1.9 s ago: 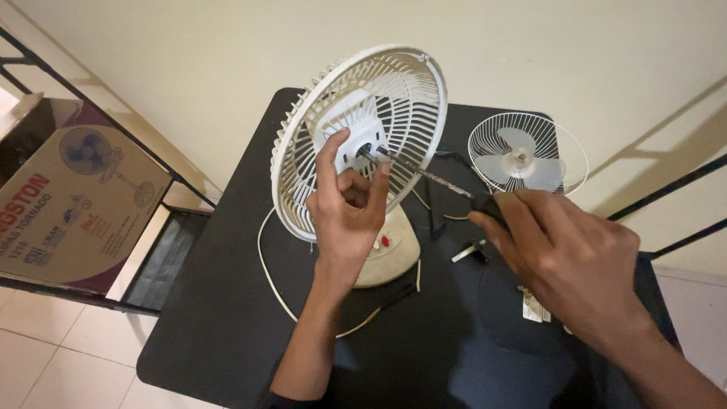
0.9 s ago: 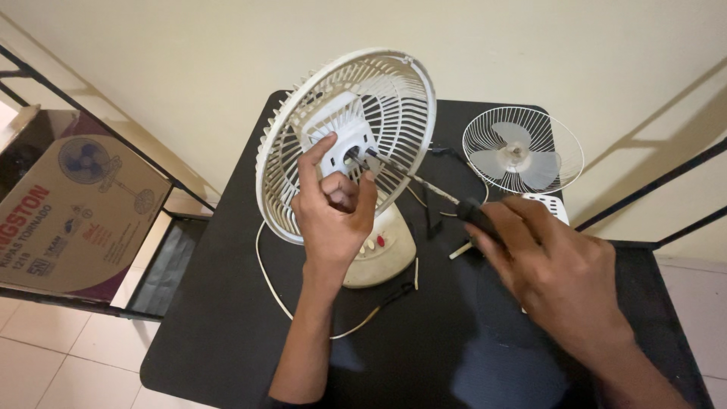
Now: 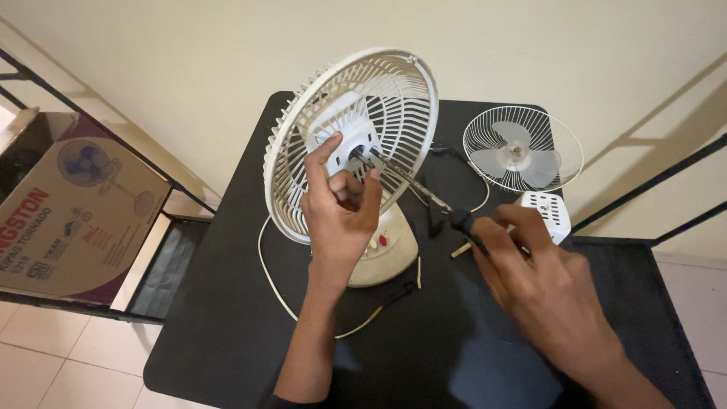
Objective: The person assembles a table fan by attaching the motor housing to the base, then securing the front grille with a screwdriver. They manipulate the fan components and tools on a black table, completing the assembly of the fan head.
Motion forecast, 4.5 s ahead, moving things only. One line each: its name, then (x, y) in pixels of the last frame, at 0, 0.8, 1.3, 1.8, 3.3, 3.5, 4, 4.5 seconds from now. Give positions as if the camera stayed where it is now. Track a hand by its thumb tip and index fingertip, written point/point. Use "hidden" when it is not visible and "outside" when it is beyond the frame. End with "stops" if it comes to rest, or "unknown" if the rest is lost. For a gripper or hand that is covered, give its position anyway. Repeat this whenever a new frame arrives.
white table fan body: (356, 168) (354, 169) (356, 168) (354, 169) (340, 160) stops
black and red screwdriver: (451, 211) (458, 202) (453, 201) (451, 199) (453, 196) (453, 199) (454, 194) (452, 193)
left hand: (371, 173)/(341, 137) (367, 175)/(335, 138) (366, 178)/(333, 139) (363, 179)/(334, 138) (371, 164)/(378, 159) (374, 163)/(380, 162) stops
right hand: (473, 254)/(486, 227) (474, 239)/(496, 215) (463, 240)/(486, 207) (467, 230)/(482, 205) (459, 219)/(479, 193) (457, 225)/(486, 208) (457, 217)/(475, 198) (458, 218)/(475, 200)

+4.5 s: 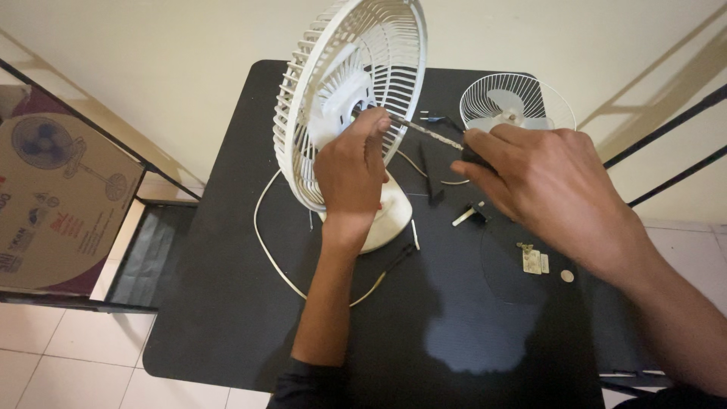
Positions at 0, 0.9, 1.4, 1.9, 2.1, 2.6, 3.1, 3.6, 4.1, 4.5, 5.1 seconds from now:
white table fan body: (341, 118) (343, 122) (348, 142) (348, 143) (353, 143) (351, 139) (347, 133) (351, 126) stops
black and red screwdriver: (460, 148) (470, 185) (445, 268) (440, 276) (441, 279) (449, 279) stops
small black part with white stem: (470, 214) (470, 214) (470, 214) (470, 214) (470, 214) (470, 214) (470, 214) (470, 214) (471, 211) (458, 185) (461, 177)
left hand: (382, 117)/(390, 118) (383, 117)/(392, 106) (402, 231)/(394, 221) (370, 262)/(359, 233) (363, 256)/(360, 231) (347, 244)/(346, 218) (328, 230)/(328, 201) (387, 231)/(380, 213) (451, 219)/(451, 195) (451, 210)/(446, 196) (444, 191)/(451, 183)
right hand: (468, 170)/(485, 152) (467, 203)/(486, 199) (447, 286)/(443, 261) (445, 293)/(442, 268) (446, 294)/(439, 265) (398, 230)/(400, 187) (400, 232)/(403, 200) (474, 206)/(468, 180) (483, 209)/(478, 198) (475, 193)/(468, 175) (470, 190)/(464, 166)

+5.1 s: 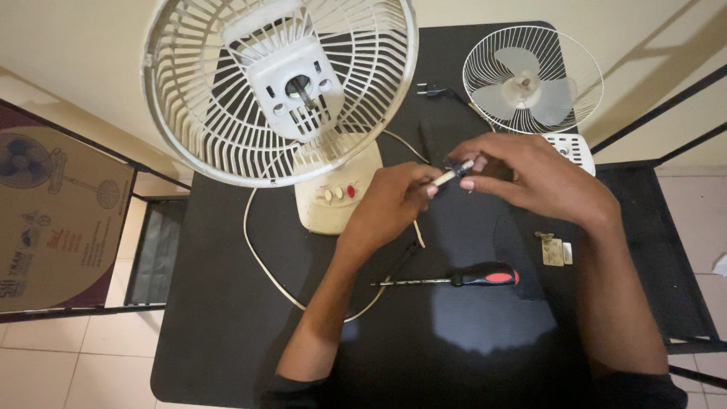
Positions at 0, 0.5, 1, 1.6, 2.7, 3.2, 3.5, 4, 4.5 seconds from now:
white table fan body: (311, 132) (311, 132) (311, 132) (311, 132) (311, 132) (311, 132) (311, 132) (324, 124) (309, 125)
small black part with white stem: (452, 175) (449, 183) (460, 195) stops
left hand: (434, 189)/(442, 178) (433, 193)/(437, 178) (365, 218)/(365, 197) (356, 206)/(353, 188) (449, 239)/(449, 214) (430, 236)/(429, 211) (363, 218)/(356, 196) (341, 253)/(316, 241) (329, 255)/(275, 229)
right hand: (465, 189)/(456, 159) (464, 188)/(463, 175) (471, 186)/(468, 178) (500, 177)/(495, 161) (527, 182)/(538, 134) (515, 187)/(524, 130) (457, 168)/(461, 135) (331, 162)/(325, 129) (323, 154)/(315, 138)

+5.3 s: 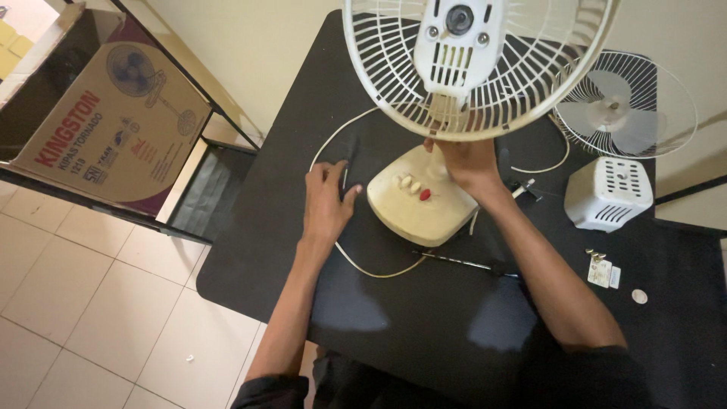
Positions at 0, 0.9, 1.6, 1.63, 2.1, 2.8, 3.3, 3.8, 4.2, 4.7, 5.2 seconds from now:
white table fan body: (446, 97) (417, 100) (411, 101) (411, 101) (413, 106) (414, 112) stops
white power cord with black plug: (346, 258) (346, 258) (346, 258) (346, 258) (346, 258) (346, 258) (319, 231) (316, 237) (333, 249) (404, 292) (427, 284)
left hand: (357, 192)/(343, 165) (394, 200)/(392, 182) (376, 167)/(379, 163) (376, 166)/(379, 163) (374, 167)/(375, 172) (376, 211)/(360, 202) (428, 252)/(427, 238) (407, 256)/(399, 259) (424, 261)/(420, 260) (435, 244)/(431, 204) (434, 203)/(432, 195)
right hand: (431, 134)/(431, 137) (414, 131)/(417, 129) (406, 122)/(431, 122) (406, 122)/(431, 123) (452, 125)/(449, 121) (499, 211)/(465, 185) (481, 229)/(477, 221) (482, 219)/(481, 207) (477, 212)/(471, 196) (464, 230)/(449, 205) (465, 212)/(468, 195)

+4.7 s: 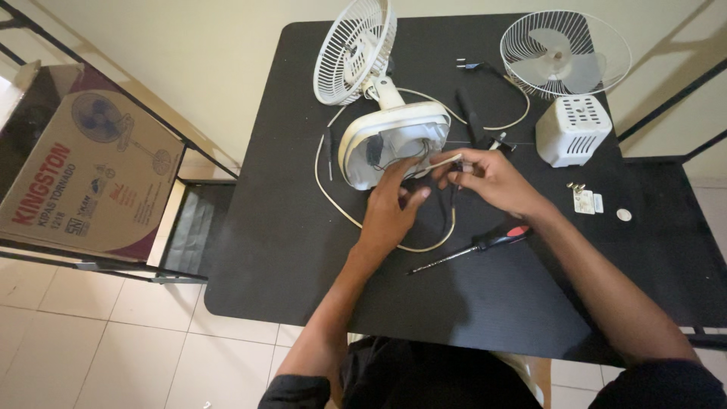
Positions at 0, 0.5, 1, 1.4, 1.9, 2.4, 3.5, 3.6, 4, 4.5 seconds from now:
white power cord with black plug: (409, 249) (429, 241) (454, 231) (457, 232) (457, 232) (456, 232) (455, 231) (456, 230) (454, 231) (463, 234)
black base plate with stickers: (584, 202) (584, 202) (584, 202) (584, 202) (584, 202) (584, 202) (572, 185) (574, 175) (490, 146) (437, 173)
left hand: (427, 194)/(416, 159) (418, 161)/(416, 155) (420, 156)/(420, 149) (422, 157)/(421, 151) (422, 156)/(419, 150) (421, 154)/(420, 147) (421, 153)/(418, 147) (421, 153)/(419, 144) (414, 159)/(410, 143) (395, 172)/(402, 158)
right hand: (450, 179)/(432, 161) (449, 168)/(448, 153) (521, 181)/(521, 166) (579, 190)/(564, 173) (489, 178)/(480, 171) (544, 189)/(579, 175) (621, 156)/(615, 163) (623, 143)/(613, 147) (532, 155)/(538, 143) (497, 195)/(491, 191)

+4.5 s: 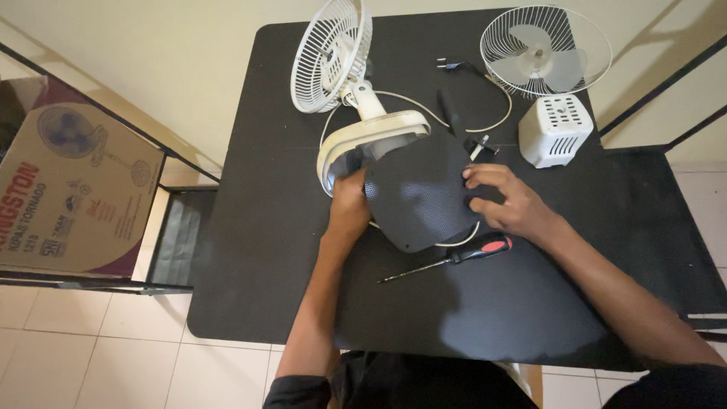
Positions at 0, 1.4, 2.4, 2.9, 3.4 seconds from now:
white power cord with black plug: (452, 244) (438, 240) (429, 244) stops
black base plate with stickers: (420, 191) (411, 179) (405, 157) stops
left hand: (379, 185)/(385, 171) (375, 189)/(375, 172) (360, 169)/(359, 152) stops
right hand: (484, 206)/(478, 204) (433, 159)/(436, 150) (436, 155)/(437, 154) (437, 155)/(437, 153) (439, 155)/(440, 141)

